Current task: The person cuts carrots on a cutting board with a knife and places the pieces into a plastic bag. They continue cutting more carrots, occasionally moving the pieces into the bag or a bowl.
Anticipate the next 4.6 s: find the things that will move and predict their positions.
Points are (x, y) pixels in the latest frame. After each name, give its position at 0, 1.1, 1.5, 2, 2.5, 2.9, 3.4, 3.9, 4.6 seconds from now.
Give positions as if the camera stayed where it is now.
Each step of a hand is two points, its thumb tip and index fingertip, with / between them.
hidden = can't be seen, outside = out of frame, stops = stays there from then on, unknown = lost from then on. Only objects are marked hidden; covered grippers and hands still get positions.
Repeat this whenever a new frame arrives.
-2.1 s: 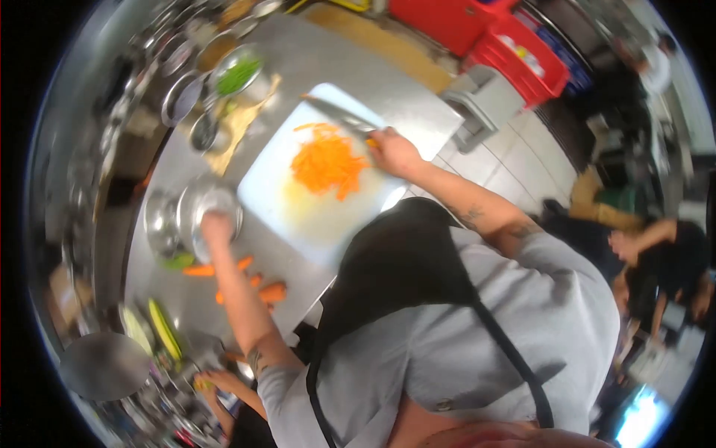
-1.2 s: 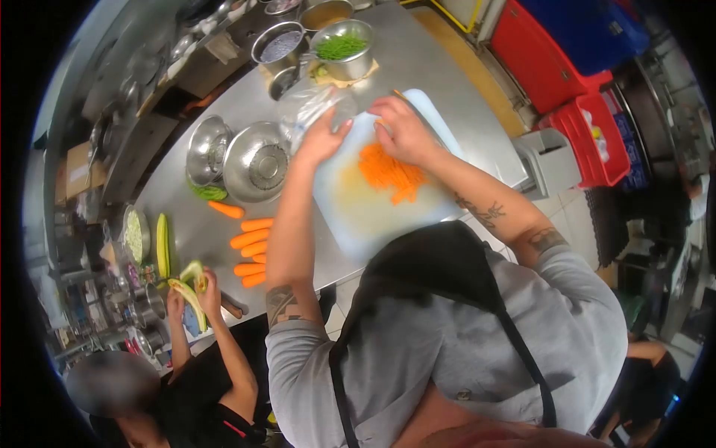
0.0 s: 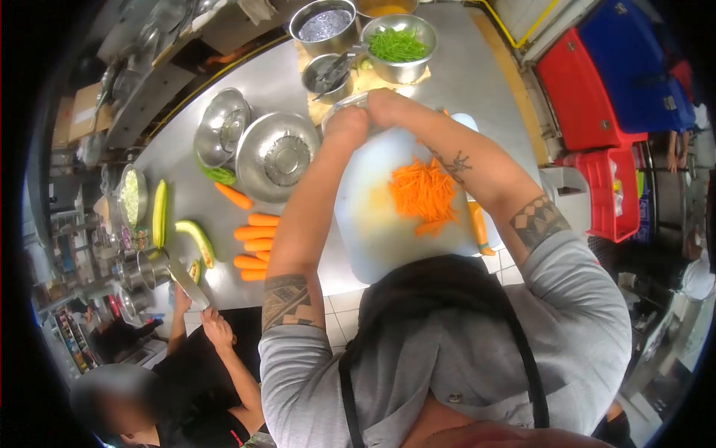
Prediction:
chef's knife with orange handle: (473, 213) (475, 189) (471, 183) (471, 183) (470, 176) (453, 177) (472, 174) (477, 205) (439, 206)
clear plastic bag: (349, 109) (368, 114) stops
bunch of julienned carrot strips: (424, 193) (424, 191) (426, 192) (423, 197) (423, 197) (423, 197) (431, 195) (438, 195) (432, 177)
left hand: (355, 133)/(361, 119) (436, 210)/(444, 189) (432, 172)/(433, 167) (383, 109)/(373, 97) (403, 143)/(405, 110) (411, 163)/(400, 118) (427, 236)/(413, 177) (439, 199)/(425, 163) (442, 175)/(443, 168)
right hand: (377, 120)/(376, 114) (486, 226)/(492, 208) (489, 229)/(495, 208) (493, 233)/(499, 215) (483, 219)/(490, 205) (473, 215)/(481, 200) (482, 214)/(484, 191) (474, 243)/(482, 226) (428, 232)/(429, 216)

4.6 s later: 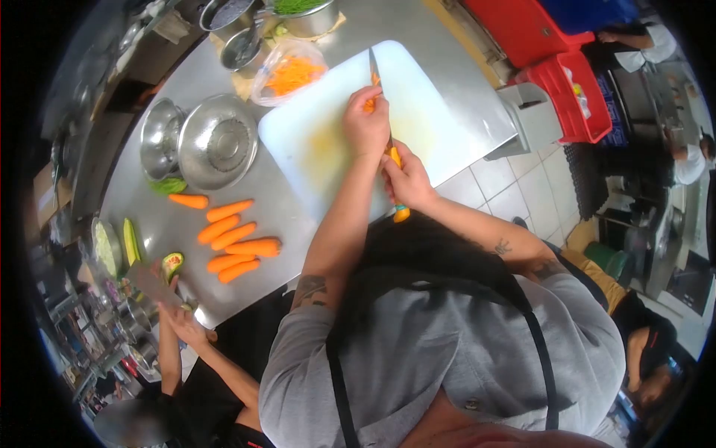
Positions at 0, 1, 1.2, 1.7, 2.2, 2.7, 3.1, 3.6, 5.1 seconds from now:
chef's knife with orange handle: (386, 129) (412, 77) (420, 99) (434, 88) (427, 121) (438, 135) (460, 143) (419, 140) (347, 92)
bunch of julienned carrot strips: (370, 104) (292, 70) stops
left hand: (379, 97)/(378, 90) (289, 89)/(283, 84) (313, 121)/(292, 110) (359, 108)/(337, 84) (384, 174)/(350, 132) (421, 160)/(393, 113) (410, 128)/(407, 98) (396, 129)/(375, 109) (284, 51)/(288, 40)
right hand: (383, 158)/(380, 144) (435, 112)/(432, 106) (440, 124)/(436, 112) (453, 115)/(451, 101) (455, 153)/(449, 141) (455, 174)/(455, 164) (466, 170)/(469, 162) (431, 168)/(432, 167) (370, 119)/(373, 122)

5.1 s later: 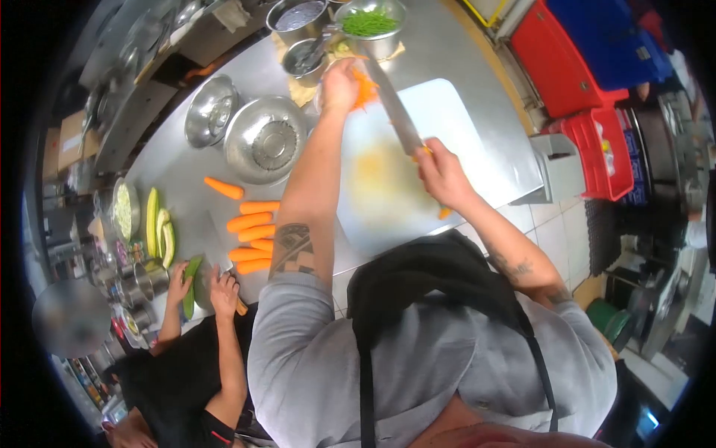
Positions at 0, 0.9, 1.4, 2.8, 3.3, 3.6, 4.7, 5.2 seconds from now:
chef's knife with orange handle: (402, 123) (401, 112) (452, 160) (456, 172) (471, 192) (481, 201) (454, 135) (462, 141)
peeled carrot: (258, 207) (258, 207) (258, 207) (405, 181) (414, 174) (413, 174) (425, 186) (422, 185)
left hand: (346, 69)/(351, 60) (395, 126)/(388, 94) (339, 150)/(336, 149) (426, 178)/(425, 167) (434, 177)/(436, 171) (434, 178)/(435, 172) (442, 191)/(433, 179) (431, 193)/(425, 181)
right hand: (419, 152)/(419, 155) (421, 125)/(419, 134) (474, 184)/(482, 186) (485, 199)/(485, 193) (504, 222)/(503, 213) (518, 235)/(515, 223) (460, 163)/(457, 157) (481, 178)/(478, 166)

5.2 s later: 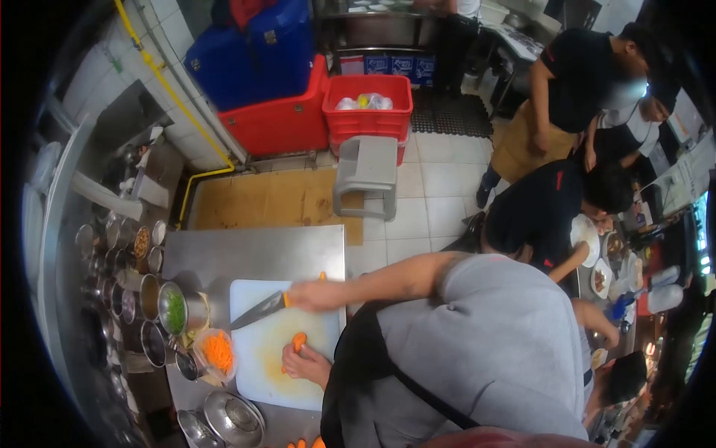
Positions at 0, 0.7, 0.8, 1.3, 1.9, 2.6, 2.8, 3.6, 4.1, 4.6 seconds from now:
chef's knife with orange handle: (271, 305) (274, 302) (274, 302) (274, 302) (272, 304) (273, 307) (284, 308) (305, 323) (317, 311) (307, 322)

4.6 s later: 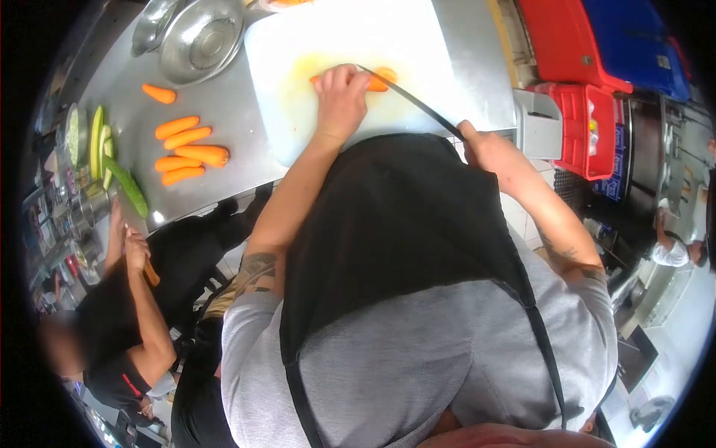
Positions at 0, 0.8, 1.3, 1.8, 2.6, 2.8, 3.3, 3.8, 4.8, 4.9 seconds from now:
chef's knife with orange handle: (423, 106) (421, 111) (424, 112) (419, 111) (413, 103) (415, 105) (412, 112) (417, 110) (410, 109) (408, 109)
left hand: (365, 85)/(368, 80) (363, 84)/(367, 75) (359, 88)/(364, 79) (360, 85)/(362, 79) (357, 86)/(362, 80) (359, 85)/(361, 80) (356, 82)/(359, 74) (357, 85)/(359, 81) (349, 86)/(352, 79) (349, 86)/(353, 80)
right hand: (466, 157)/(468, 141) (460, 150)/(457, 137) (460, 144)/(455, 132) (451, 145)/(446, 135) (463, 146)/(462, 133) (470, 153)/(467, 138) (454, 145)/(451, 135) (469, 151)/(467, 138) (463, 150)/(459, 136) (460, 150)/(456, 137)

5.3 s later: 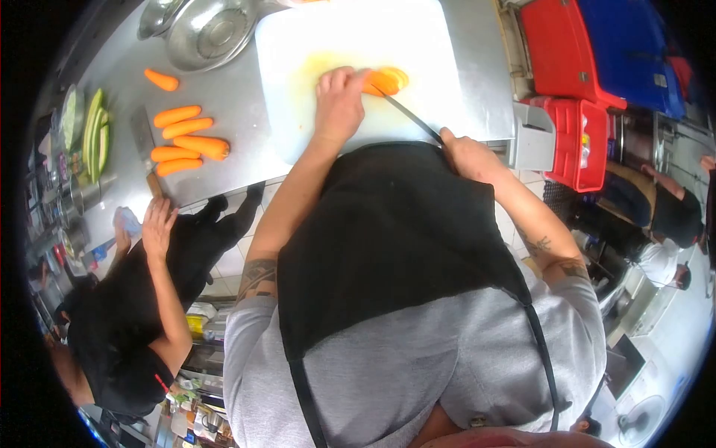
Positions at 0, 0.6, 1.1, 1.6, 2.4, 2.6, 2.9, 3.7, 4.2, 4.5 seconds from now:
left hand: (358, 87)/(366, 78) (356, 85)/(358, 82) (354, 85)/(357, 79) (353, 86)/(356, 81) (352, 88)/(361, 80) (351, 85)/(355, 78) stops
right hand: (455, 154)/(449, 143) (458, 153)/(455, 142) (450, 153)/(448, 142) (461, 154)/(458, 143) (450, 151)/(446, 140) (452, 149)/(449, 139) (458, 154)/(454, 140) (452, 148)/(450, 140) (450, 147)/(448, 137) (438, 146)/(439, 139)

